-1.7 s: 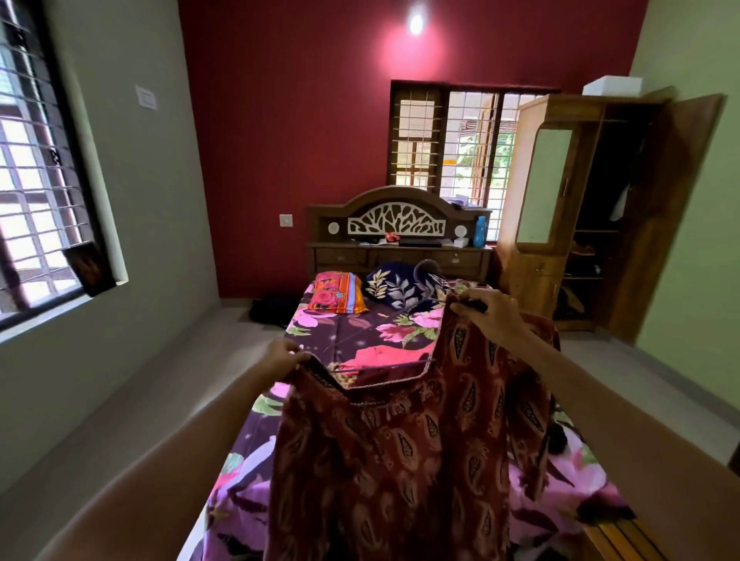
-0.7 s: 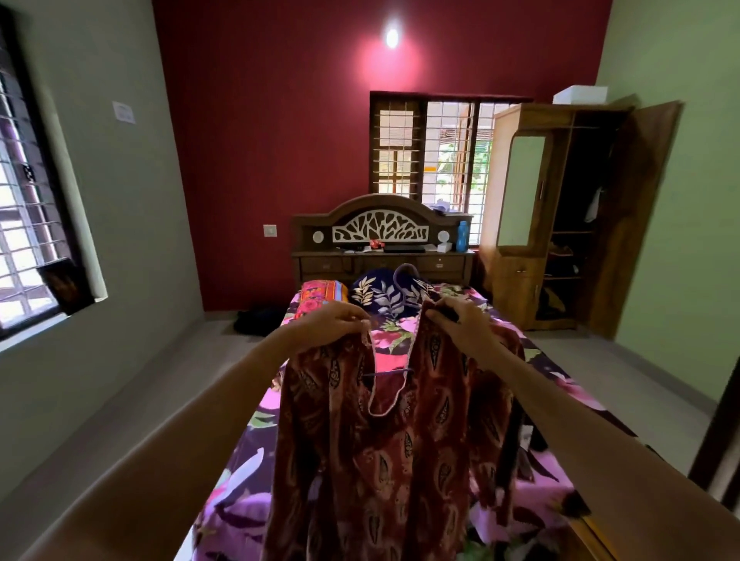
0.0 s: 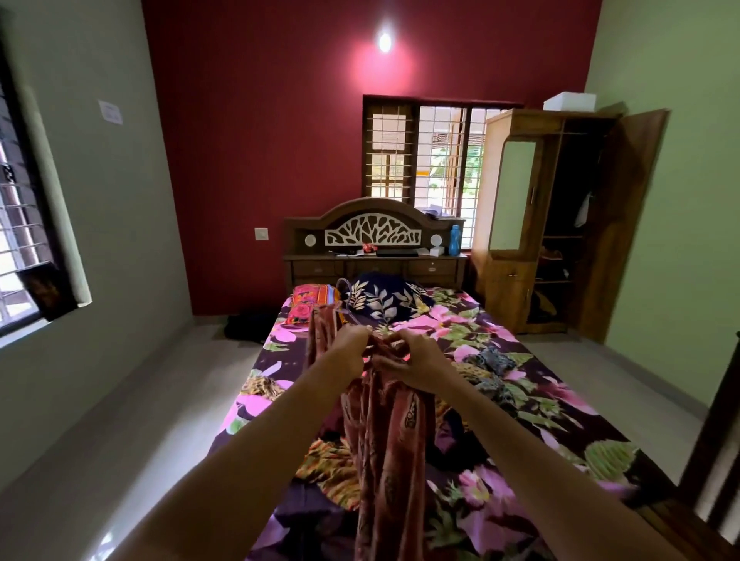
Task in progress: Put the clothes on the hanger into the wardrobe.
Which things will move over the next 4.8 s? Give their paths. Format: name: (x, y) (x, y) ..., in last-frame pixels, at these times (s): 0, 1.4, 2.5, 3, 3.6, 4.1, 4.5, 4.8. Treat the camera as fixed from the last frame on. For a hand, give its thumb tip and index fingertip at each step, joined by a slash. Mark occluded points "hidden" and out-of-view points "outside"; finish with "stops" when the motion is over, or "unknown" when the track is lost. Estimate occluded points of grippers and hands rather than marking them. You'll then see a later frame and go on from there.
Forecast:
red paisley top: (385, 440) (497, 466) (545, 468) (562, 491) (581, 491) (636, 520) outside outside
purple hanger: (346, 312) (513, 304) (548, 349) (576, 348) (593, 336) (669, 356) outside outside
left hand: (371, 337)/(379, 335) (426, 360)/(419, 350) (464, 331)/(473, 338) (535, 335)/(553, 321) (572, 323)/(591, 309) (570, 363)/(577, 354) (714, 455)/(713, 438) outside
right hand: (374, 359)/(382, 342) (571, 372)/(559, 336) (648, 415)/(628, 380) (670, 420)/(647, 381) (649, 393)/(637, 355) outside/(728, 384) outside outside

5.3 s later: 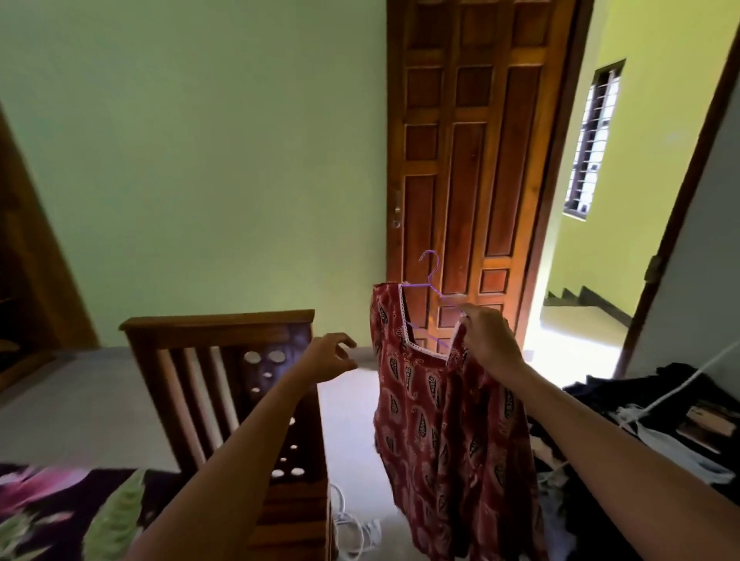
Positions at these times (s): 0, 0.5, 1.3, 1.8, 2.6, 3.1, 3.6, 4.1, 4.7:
red paisley top: (451, 434) (443, 351) (428, 278) (380, 256) (365, 245) (360, 240) (353, 237) (308, 236) (230, 228)
purple hanger: (430, 290) (443, 250) (413, 220) (370, 207) (353, 204) (349, 200) (334, 199) (291, 200) (212, 194)
left hand: (357, 365)/(352, 348) (384, 311)/(381, 301) (389, 251)/(384, 247) (348, 236)/(345, 233) (336, 232)/(334, 228) (337, 224)/(334, 221) (323, 222)/(319, 220) (281, 224)/(276, 222) (202, 218)/(199, 216)
right hand: (468, 326)/(453, 308) (464, 277)/(462, 264) (428, 238)/(424, 232) (385, 220)/(381, 217) (366, 215)/(362, 213) (361, 210)/(357, 209) (346, 209)/(341, 208) (302, 209)/(297, 207) (224, 204)/(219, 202)

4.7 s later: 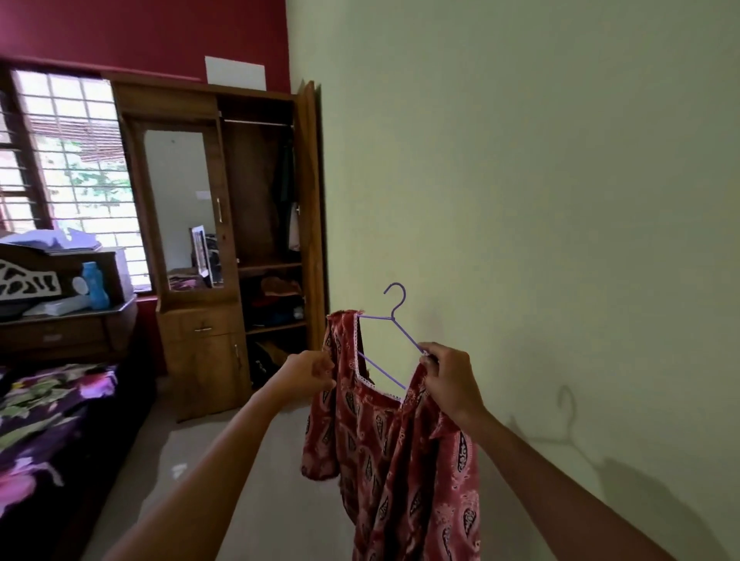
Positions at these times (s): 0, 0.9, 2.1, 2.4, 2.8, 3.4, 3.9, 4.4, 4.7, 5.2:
red paisley top: (399, 457) (304, 281) (275, 192) (278, 181) (285, 173) (286, 174) (281, 180) (270, 188) (270, 188) hidden
purple hanger: (392, 323) (297, 230) (267, 153) (268, 146) (274, 141) (276, 139) (274, 139) (274, 139) (274, 139) hidden
left hand: (336, 384)/(337, 373) (278, 262)/(276, 257) (264, 179)/(265, 174) (265, 169)/(265, 165) (276, 162)/(274, 157) (276, 164)/(274, 160) (276, 177)/(273, 173) (276, 211)/(276, 209) (289, 231)/(292, 227) (310, 257)/(318, 253)
right hand: (426, 360)/(418, 345) (311, 239)/(309, 237) (280, 154)/(278, 151) (279, 143)/(279, 141) (281, 135)/(281, 134) (280, 137)/(280, 133) (282, 157)/(280, 149) (279, 208)/(282, 202) (291, 229)/(298, 223) (311, 261)/(326, 254)

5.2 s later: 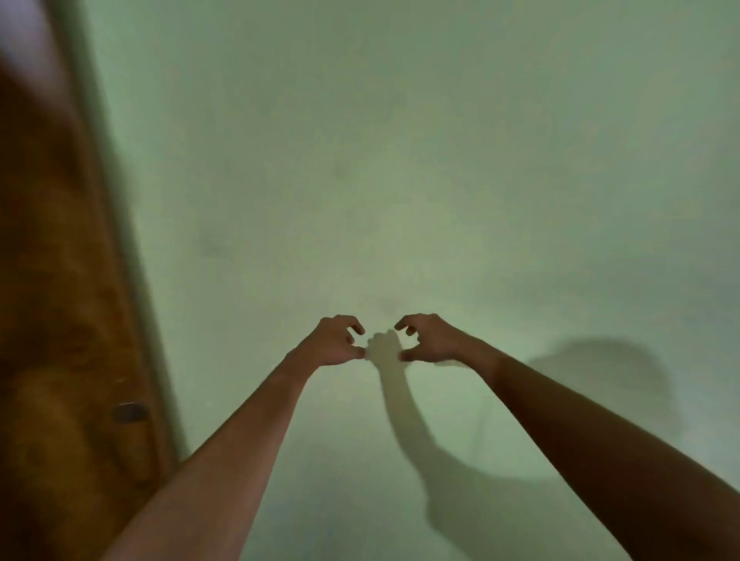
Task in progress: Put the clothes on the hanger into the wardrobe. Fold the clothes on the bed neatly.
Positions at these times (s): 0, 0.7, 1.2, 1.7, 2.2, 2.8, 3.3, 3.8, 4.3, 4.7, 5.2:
left hand: (369, 354)/(364, 336) outside outside outside unknown
right hand: (398, 358)/(396, 326) outside outside outside unknown

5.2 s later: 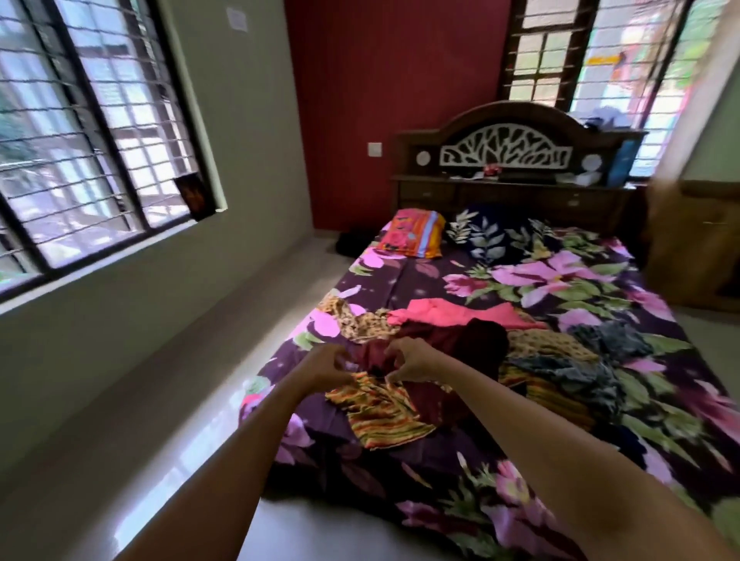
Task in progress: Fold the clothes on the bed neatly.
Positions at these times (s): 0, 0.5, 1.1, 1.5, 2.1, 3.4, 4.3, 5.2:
plain maroon garment: (451, 353) (451, 353) (451, 353) (451, 353) (438, 346) (485, 291) (502, 311) (512, 301)
left hand: (359, 385)/(348, 364) (404, 313)/(407, 302) (463, 323)/(466, 318) (489, 332)/(488, 328) (475, 333)/(475, 329) (464, 182)/(467, 192) (511, 188)/(509, 201) (505, 167)/(518, 182)
right hand: (392, 379)/(395, 359) (430, 323)/(441, 311) (479, 334)/(489, 329) (501, 342)/(506, 339) (493, 338)/(497, 327) (525, 196)/(518, 198) (531, 250)/(531, 214) (569, 228)/(567, 241)

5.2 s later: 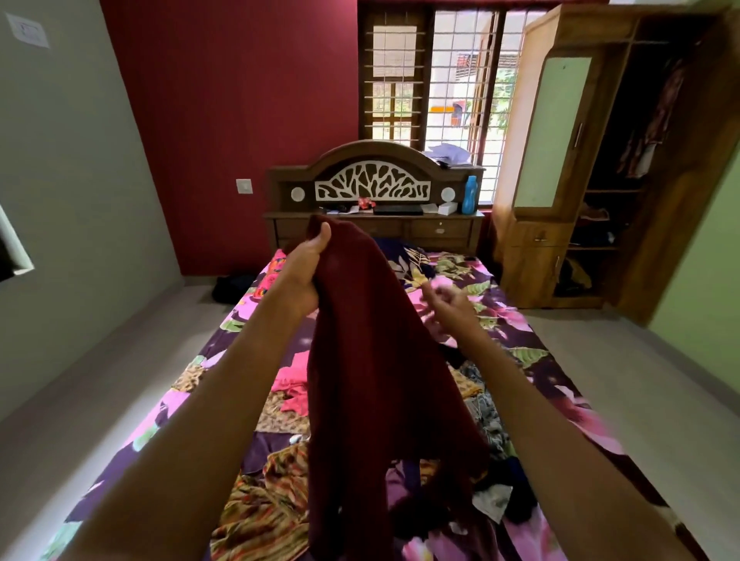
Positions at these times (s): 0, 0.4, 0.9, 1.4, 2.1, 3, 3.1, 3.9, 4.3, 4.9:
plain maroon garment: (370, 387) (368, 346) (350, 360) (298, 390) (338, 413) (344, 414) (360, 412) (322, 391) (318, 400) (364, 421)
left hand: (334, 226)/(353, 242) (325, 189)/(351, 203) (282, 198)/(308, 210) (236, 209)/(264, 217) (177, 284)/(219, 287) (295, 276)/(293, 287) (280, 234)/(298, 247) (326, 261)/(327, 259) (291, 268)/(290, 271) (281, 293)/(264, 298)
right hand: (421, 285)/(421, 300) (393, 401)/(397, 382) (430, 374)/(421, 405) (380, 391)/(388, 404) (423, 324)/(416, 315) (439, 306)/(438, 293) (459, 251)/(452, 249) (390, 390)/(387, 374) (389, 380)/(366, 341) (390, 324)/(396, 298)

